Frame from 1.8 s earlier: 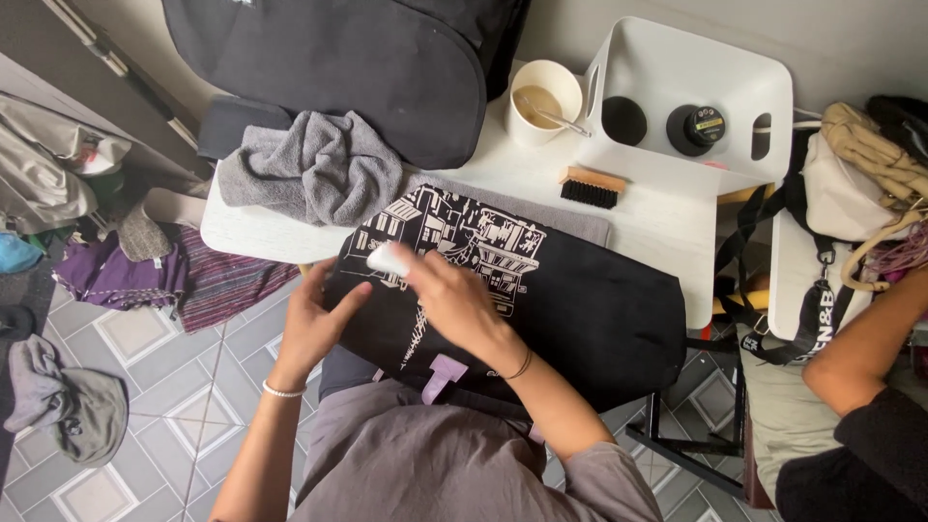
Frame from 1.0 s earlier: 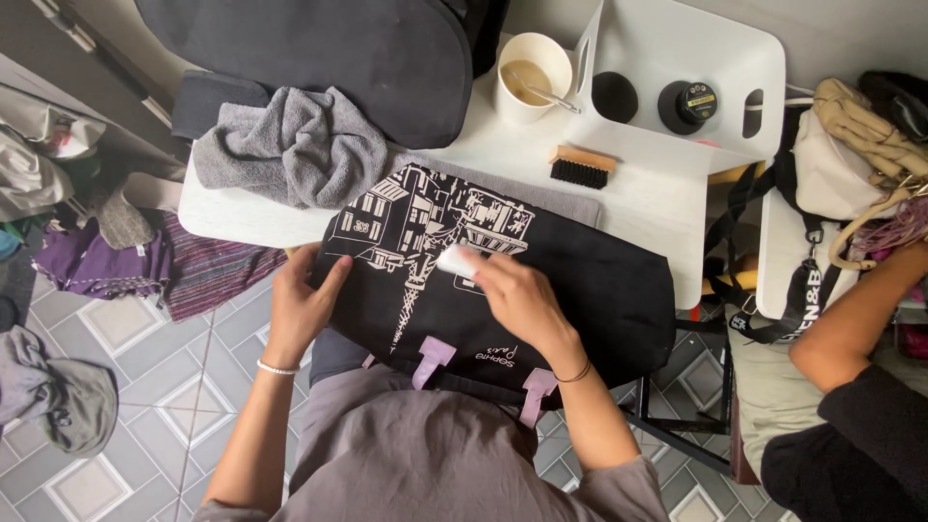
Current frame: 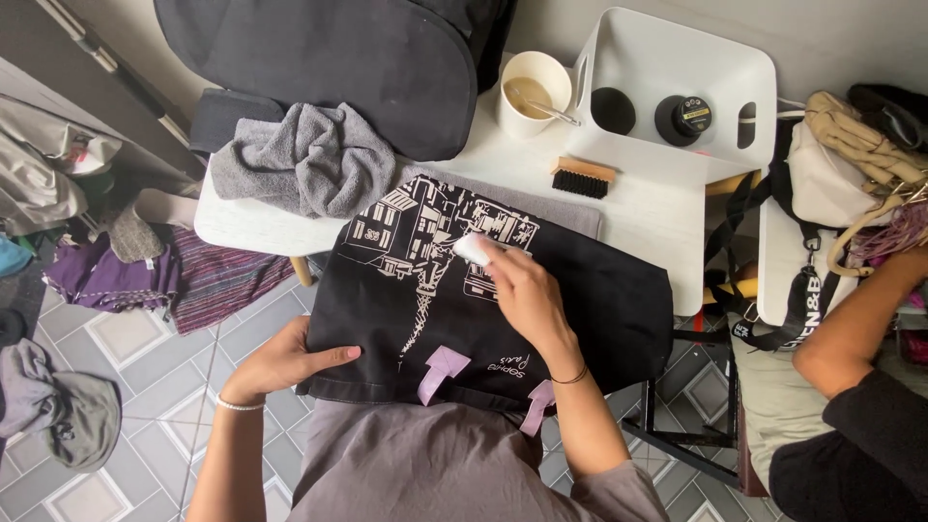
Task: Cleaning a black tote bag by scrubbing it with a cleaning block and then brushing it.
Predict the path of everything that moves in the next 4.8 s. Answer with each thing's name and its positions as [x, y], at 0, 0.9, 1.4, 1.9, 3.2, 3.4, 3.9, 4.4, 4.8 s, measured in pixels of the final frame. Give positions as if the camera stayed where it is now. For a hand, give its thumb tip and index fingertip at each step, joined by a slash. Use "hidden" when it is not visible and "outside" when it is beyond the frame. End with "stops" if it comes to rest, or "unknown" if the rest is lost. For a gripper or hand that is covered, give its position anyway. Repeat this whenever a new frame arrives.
black tote bag with white print and lilac straps: [486, 302] [481, 302] [482, 308] [484, 305] [491, 308] [492, 307] [494, 306] [491, 307] [505, 304]
small white cleaning block: [473, 249] [348, 325] [406, 292] [471, 251] [538, 251] [561, 247] [543, 251] [532, 256] [569, 267]
left hand: [356, 361]/[356, 353] [278, 298]/[362, 302] [337, 295]/[358, 292] [351, 268]/[330, 245] [445, 220]/[463, 193] [447, 218]/[464, 192] [448, 218]/[463, 192] [490, 224]/[480, 203] [487, 213]/[476, 222]
right hand: [487, 270]/[475, 241] [378, 331]/[348, 308] [428, 304]/[405, 280] [488, 272]/[475, 244] [545, 275]/[544, 250] [567, 270]/[571, 243] [553, 273]/[551, 245] [540, 279]/[542, 250] [572, 289]/[583, 261]

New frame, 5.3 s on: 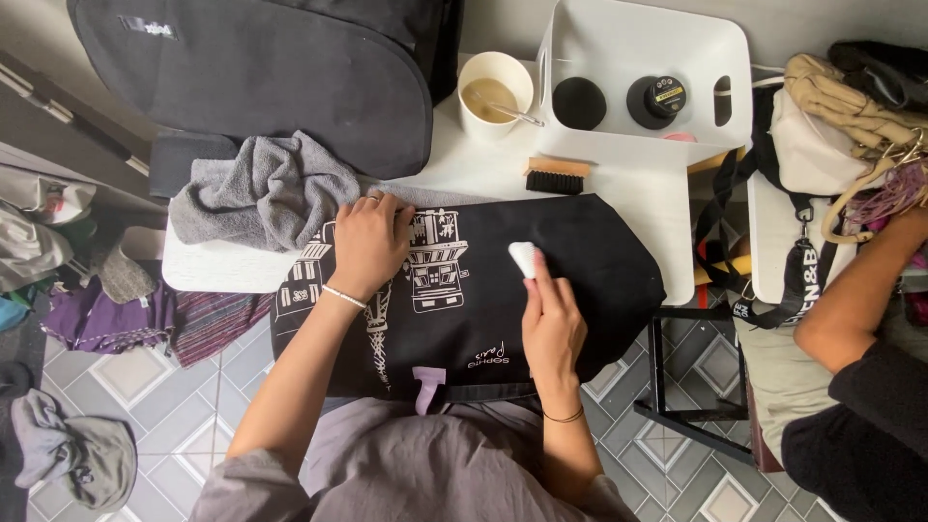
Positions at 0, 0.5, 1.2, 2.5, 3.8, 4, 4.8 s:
small white cleaning block: [523, 258] [588, 260] [505, 260] [475, 217] [446, 244] [468, 255] [501, 304]
right hand: [531, 283]/[536, 257] [584, 283]/[595, 262] [509, 284]/[510, 255] [489, 242]/[484, 213] [465, 264]/[450, 237] [483, 278]/[469, 250] [513, 328]/[508, 299]

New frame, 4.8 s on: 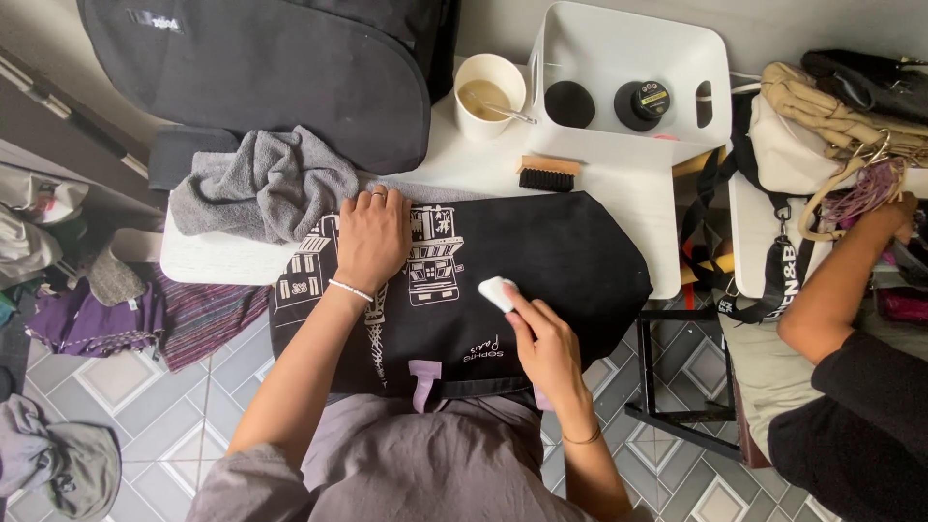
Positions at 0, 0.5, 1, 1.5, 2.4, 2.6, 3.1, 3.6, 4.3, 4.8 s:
small white cleaning block: [497, 293] [473, 307] [566, 274] [556, 263] [566, 249] [595, 241] [577, 238] [552, 231] [512, 227] [506, 222]
left hand: [407, 201]/[396, 210] [409, 202]/[396, 210] [406, 202]/[395, 211] [422, 231]/[429, 214] [511, 288]/[504, 223] [510, 289]/[503, 222] [511, 290]/[497, 214] [512, 291]/[493, 214] [511, 291]/[490, 214] [511, 294]/[487, 209]
right hand: [509, 316]/[504, 288] [484, 335]/[477, 306] [571, 300]/[577, 273] [561, 288]/[567, 261] [567, 274]/[573, 245] [598, 266]/[605, 240] [579, 264]/[587, 238] [555, 256]/[561, 230] [519, 250]/[519, 223] [510, 246]/[513, 216]

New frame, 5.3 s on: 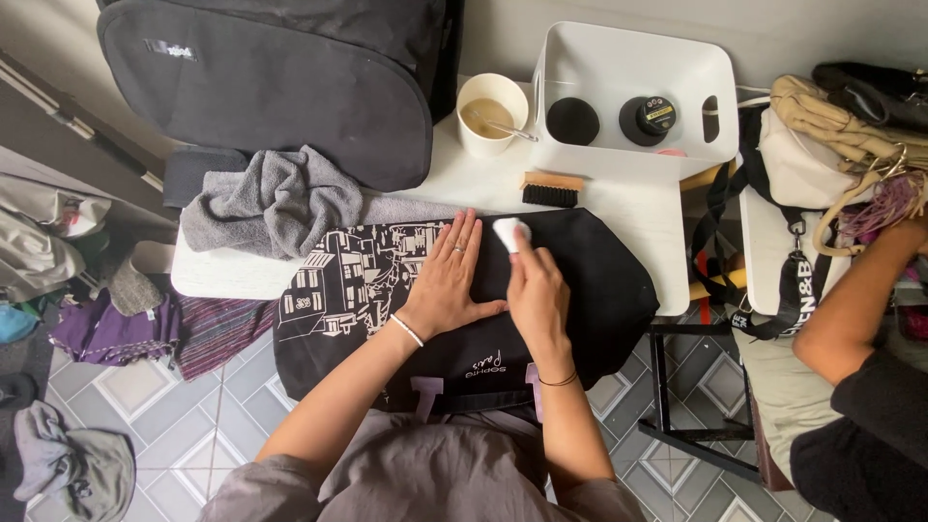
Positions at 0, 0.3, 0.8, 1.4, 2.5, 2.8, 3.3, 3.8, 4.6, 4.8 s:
small white cleaning block: [509, 233] [490, 236] [480, 237] [488, 231] [481, 232] [485, 229] [473, 238] [508, 256] [537, 271] [534, 281]
right hand: [514, 258]/[516, 230] [496, 259]/[493, 232] [480, 257]/[475, 232] [498, 254]/[496, 224] [486, 255]/[483, 230] [488, 251]/[486, 224] [477, 259]/[469, 238] [514, 279]/[512, 251] [546, 294]/[545, 268] [543, 304]/[539, 276]

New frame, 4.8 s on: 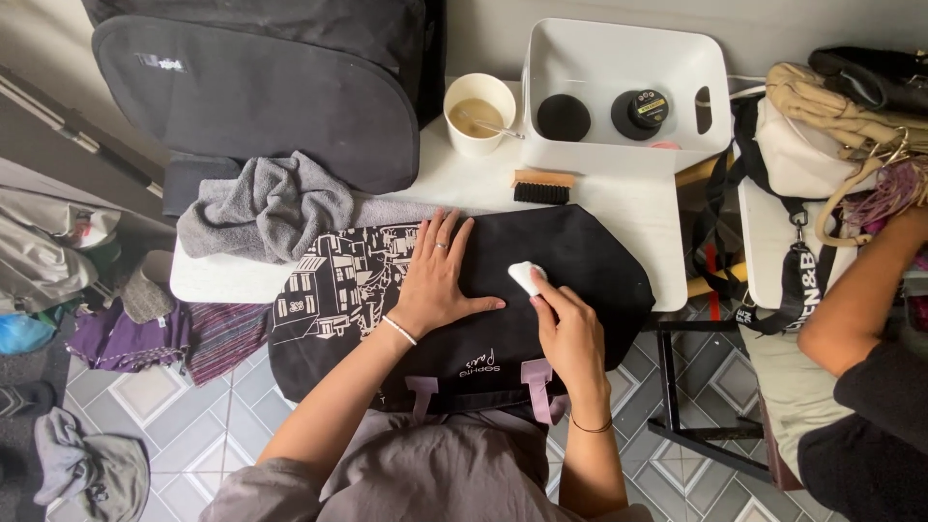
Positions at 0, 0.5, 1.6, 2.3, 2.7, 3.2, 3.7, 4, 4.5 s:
small white cleaning block: [525, 277] [549, 279] [545, 293] [501, 306] [489, 304] [479, 307] [432, 321] [409, 329] [393, 330]
left hand: [506, 311]/[471, 219] [503, 311]/[469, 218] [504, 308]/[468, 220] [418, 277]/[420, 239] [418, 276]/[418, 240] [414, 276]/[415, 241] [405, 275]/[408, 244] [396, 272]/[392, 243] [394, 269]/[392, 240]
right hand: [535, 299]/[531, 272] [553, 303]/[555, 275] [551, 318]/[556, 291] [507, 331]/[508, 303] [496, 329]/[492, 300] [489, 330]/[485, 302] [448, 338]/[433, 313] [430, 342]/[411, 324] [414, 342]/[393, 323]

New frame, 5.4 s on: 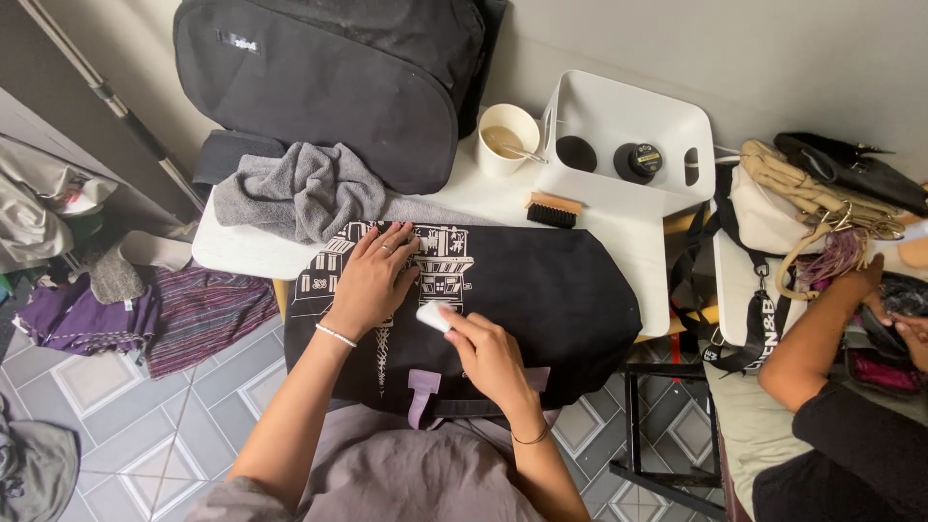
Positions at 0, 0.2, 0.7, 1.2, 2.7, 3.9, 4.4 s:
small white cleaning block: [434, 315] [435, 309] [427, 320] [419, 339] [433, 320] [453, 312] [459, 314]
right hand: [450, 333]/[436, 312] [451, 329]/[440, 303] [445, 336]/[429, 315] [441, 350]/[422, 330] [449, 337]/[433, 315] [468, 331]/[456, 308] [473, 332]/[465, 309]

